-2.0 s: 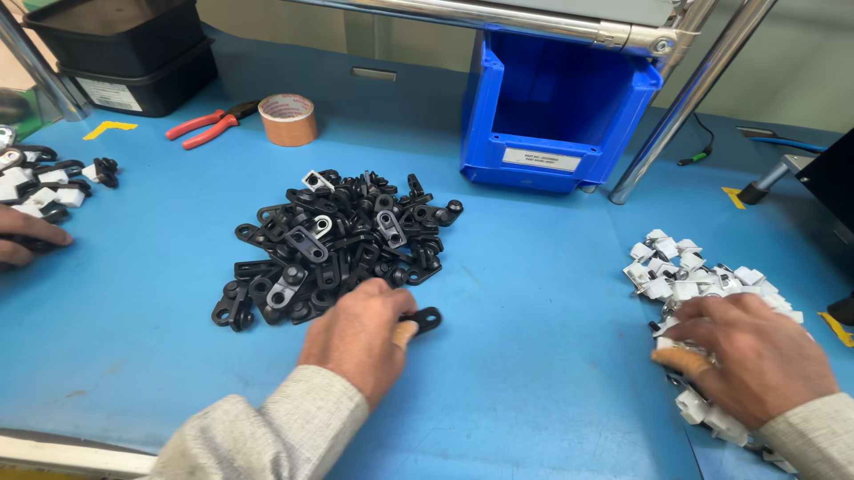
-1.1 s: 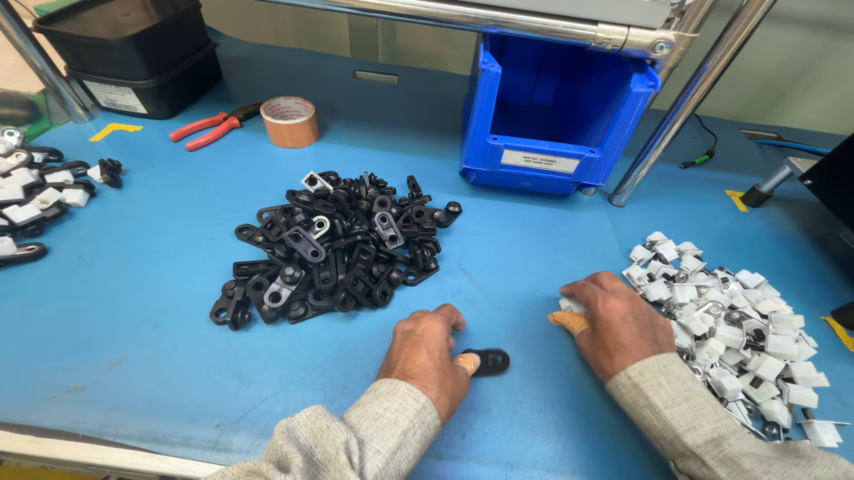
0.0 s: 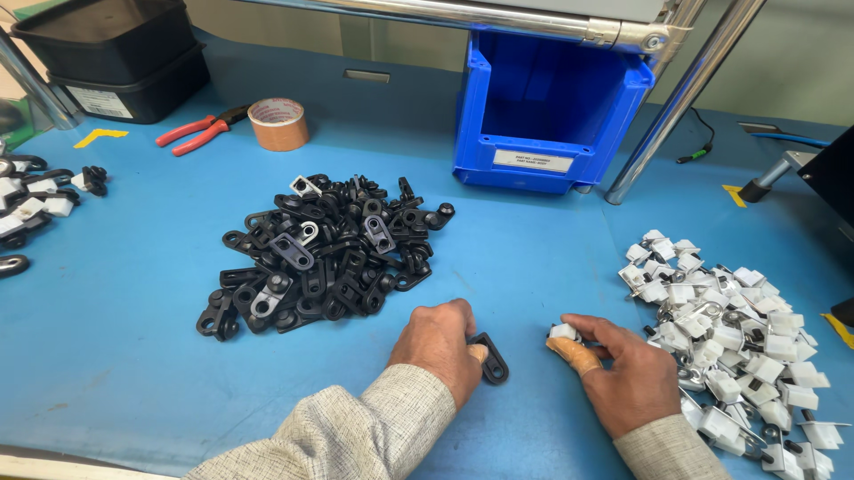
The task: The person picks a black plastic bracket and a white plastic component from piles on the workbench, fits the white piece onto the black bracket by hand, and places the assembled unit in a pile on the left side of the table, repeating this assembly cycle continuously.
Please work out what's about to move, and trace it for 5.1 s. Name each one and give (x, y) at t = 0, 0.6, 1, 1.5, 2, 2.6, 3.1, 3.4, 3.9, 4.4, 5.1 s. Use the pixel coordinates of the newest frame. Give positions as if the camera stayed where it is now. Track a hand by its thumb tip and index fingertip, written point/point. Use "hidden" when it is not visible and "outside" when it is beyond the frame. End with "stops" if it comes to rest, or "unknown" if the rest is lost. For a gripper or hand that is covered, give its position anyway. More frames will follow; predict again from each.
black plastic bracket: (488, 360) (588, 327) (595, 312) (573, 312) (570, 319) (592, 322) (593, 299) (592, 286) (590, 300) (593, 312) (526, 348)
white plastic component: (563, 333) (591, 309) (603, 299) (583, 310) (571, 301) (596, 304) (594, 281) (594, 271) (597, 289) (602, 303) (523, 344)
left hand: (479, 356)/(468, 339) (570, 321)/(565, 322) (586, 305)/(582, 314) (566, 307)/(567, 315) (559, 299)/(554, 301) (594, 311)/(589, 325) (592, 290)/(583, 294) (597, 278)/(580, 273) (597, 305)/(591, 292) (609, 326)/(595, 302) (533, 360)/(528, 337)
right hand: (564, 352)/(569, 319) (589, 321)/(595, 295) (609, 313)/(610, 290) (596, 323)/(585, 301) (566, 308)/(569, 288) (597, 310)/(589, 299) (597, 288)/(592, 275) (598, 280)/(589, 263) (598, 295)/(593, 287) (603, 313)/(598, 300) (533, 343)/(533, 347)

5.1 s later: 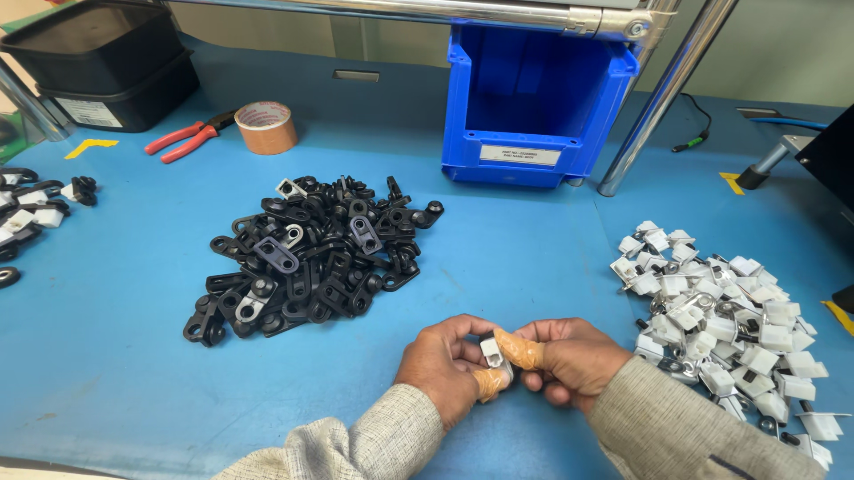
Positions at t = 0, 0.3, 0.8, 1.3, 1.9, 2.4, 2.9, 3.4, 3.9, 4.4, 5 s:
black plastic bracket: (499, 356) (472, 335) (531, 320) (565, 351) (625, 479) outside outside outside outside (642, 469) (596, 383)
white plastic component: (492, 351) (472, 332) (528, 319) (560, 349) (620, 471) outside outside outside outside (637, 457) (589, 376)
left hand: (508, 377)/(500, 339) (481, 357)/(473, 322) (534, 341)/(525, 311) (565, 364)/(551, 336) (619, 472)/(591, 445) outside outside outside outside (643, 462)/(609, 450) (562, 358)/(577, 380)
right hand: (512, 348)/(511, 353) (503, 340)/(486, 330) (547, 337)/(539, 333) (578, 367)/(566, 361) (630, 455)/(613, 460) outside outside outside outside (627, 396)/(613, 411) (590, 367)/(580, 377)

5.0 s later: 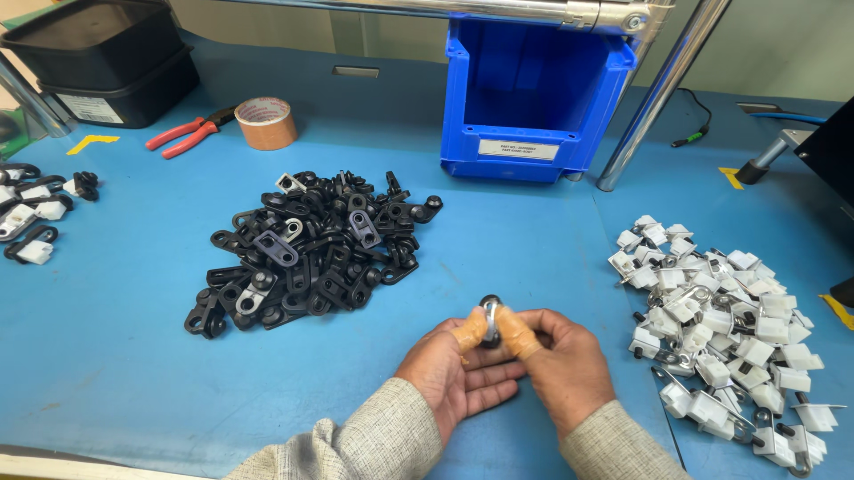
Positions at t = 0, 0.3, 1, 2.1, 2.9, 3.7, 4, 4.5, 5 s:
black plastic bracket: (490, 323) (467, 332) (473, 354) (509, 377) (155, 303) (19, 246) stops
white plastic component: (490, 320) (467, 325) (476, 350) (512, 373) (142, 293) (21, 255) stops
black plastic bracket: hidden hidden hidden hidden hidden hidden (89, 388) (268, 407) (344, 444)
white plastic component: hidden hidden hidden hidden (431, 383) (398, 357) (415, 378) (433, 394) (467, 417)
left hand: (476, 310)/(493, 330) (432, 342)/(440, 350) (432, 390)/(428, 394) (507, 454)/(494, 454) outside (37, 367)/(28, 335) (106, 412)/(86, 363) (262, 437)/(267, 372) (341, 467)/(346, 430)
right hand: (506, 320)/(502, 331) (454, 354)/(453, 348) (460, 378)/(454, 370) (519, 460)/(511, 392) (323, 441)/(330, 425) (385, 388)/(404, 370) (400, 389)/(412, 350) (430, 405)/(443, 383) (456, 416)/(490, 414)

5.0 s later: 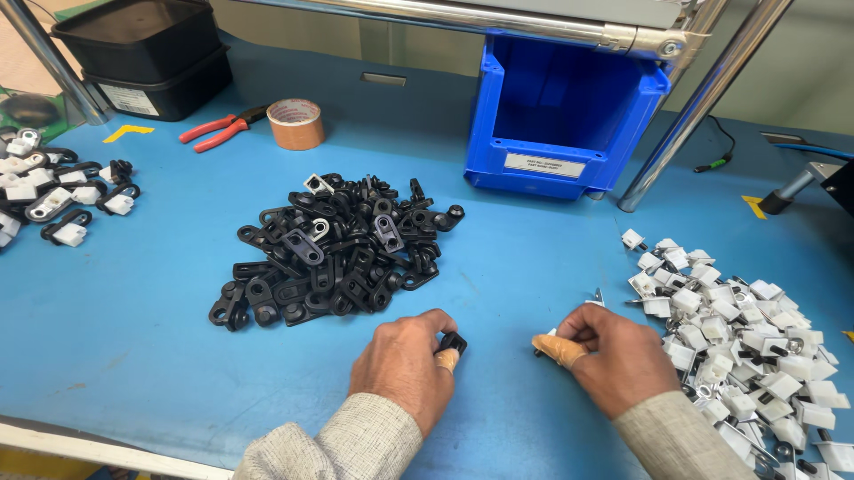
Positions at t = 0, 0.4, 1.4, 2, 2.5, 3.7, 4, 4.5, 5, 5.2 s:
black plastic bracket: (452, 345) (477, 382) (542, 369) (536, 366) (542, 385) (547, 395) (539, 388) (542, 387) (562, 378) (568, 354)
white plastic component: (550, 340) (555, 365) (550, 344) (547, 363) (542, 360) (542, 371) (544, 359) (549, 359) (574, 352) (587, 339)
left hand: (452, 361)/(452, 337) (475, 373)/(462, 363) (520, 360)/(507, 370) (522, 357)/(522, 373) (527, 357)/(517, 370) (517, 371)/(518, 389) (527, 351)/(523, 354) (547, 379)/(527, 393) (547, 369)/(546, 363) (579, 358)/(546, 334)
right hand: (539, 338)/(566, 342) (544, 377)/(558, 345) (548, 363)/(560, 329) (562, 380)/(555, 347) (533, 373)/(538, 341) (551, 384)/(541, 356) (538, 372)/(541, 344) (561, 367)/(541, 344) (573, 365)/(570, 332) (588, 355)/(585, 314)

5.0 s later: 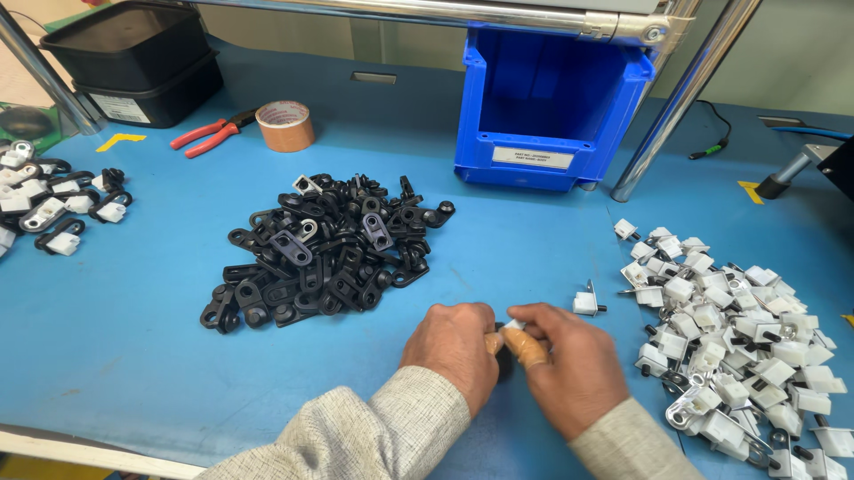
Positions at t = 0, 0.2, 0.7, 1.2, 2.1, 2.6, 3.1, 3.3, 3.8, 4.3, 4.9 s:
black plastic bracket: (504, 353) (508, 329) (506, 341) (497, 329) (487, 335) (486, 348) (521, 368) (519, 357) (529, 349) (519, 348) (523, 364)
white plastic component: (514, 327) (522, 313) (522, 330) (497, 322) (483, 334) (483, 346) (518, 366) (519, 353) (530, 345) (522, 344) (524, 360)
left hand: (489, 344)/(489, 340) (515, 331)/(488, 311) (510, 355)/(510, 322) (499, 347)/(495, 304) (488, 356)/(486, 312) (491, 357)/(478, 332) (504, 362)/(505, 362) (508, 354)/(513, 365) (538, 359)/(532, 369) (534, 361)/(524, 366) (531, 379)/(526, 380)
right hand: (516, 340)/(514, 309) (526, 329)/(525, 290) (525, 338)/(525, 325) (523, 319)/(514, 328) (507, 366)/(506, 336) (521, 358)/(503, 358) (538, 340)/(524, 356) (544, 344)/(530, 358) (549, 349)/(537, 343) (538, 348)/(531, 349) (542, 359)/(536, 362)

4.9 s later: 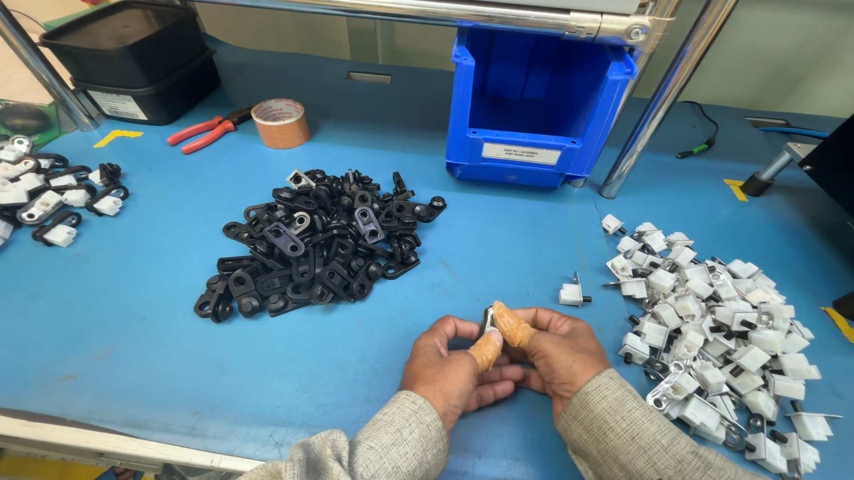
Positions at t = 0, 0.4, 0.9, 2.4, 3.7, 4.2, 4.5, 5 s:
black plastic bracket: (488, 324) (478, 312) (481, 306) (492, 314) (498, 340) (82, 224) (5, 185) outside
white plastic component: (490, 320) (481, 310) (483, 304) (493, 312) (493, 336) (68, 215) (6, 194) outside
white plastic component: (571, 293) (571, 293) (571, 293) (571, 293) (571, 293) (552, 269) (533, 278) (482, 295)
left hand: (493, 334)/(490, 337) (480, 323)/(476, 326) (484, 318)/(472, 319) (485, 313)/(485, 319) (488, 350)/(488, 334) (77, 234)/(71, 228) (23, 191)/outside (159, 235)/(161, 227)
right hand: (506, 320)/(502, 324) (509, 299)/(495, 307) (499, 277)/(494, 299) (507, 331)/(497, 295) (553, 327)/(550, 299) (522, 265)/(512, 240) (471, 269)/(492, 255) (386, 274)/(406, 252)

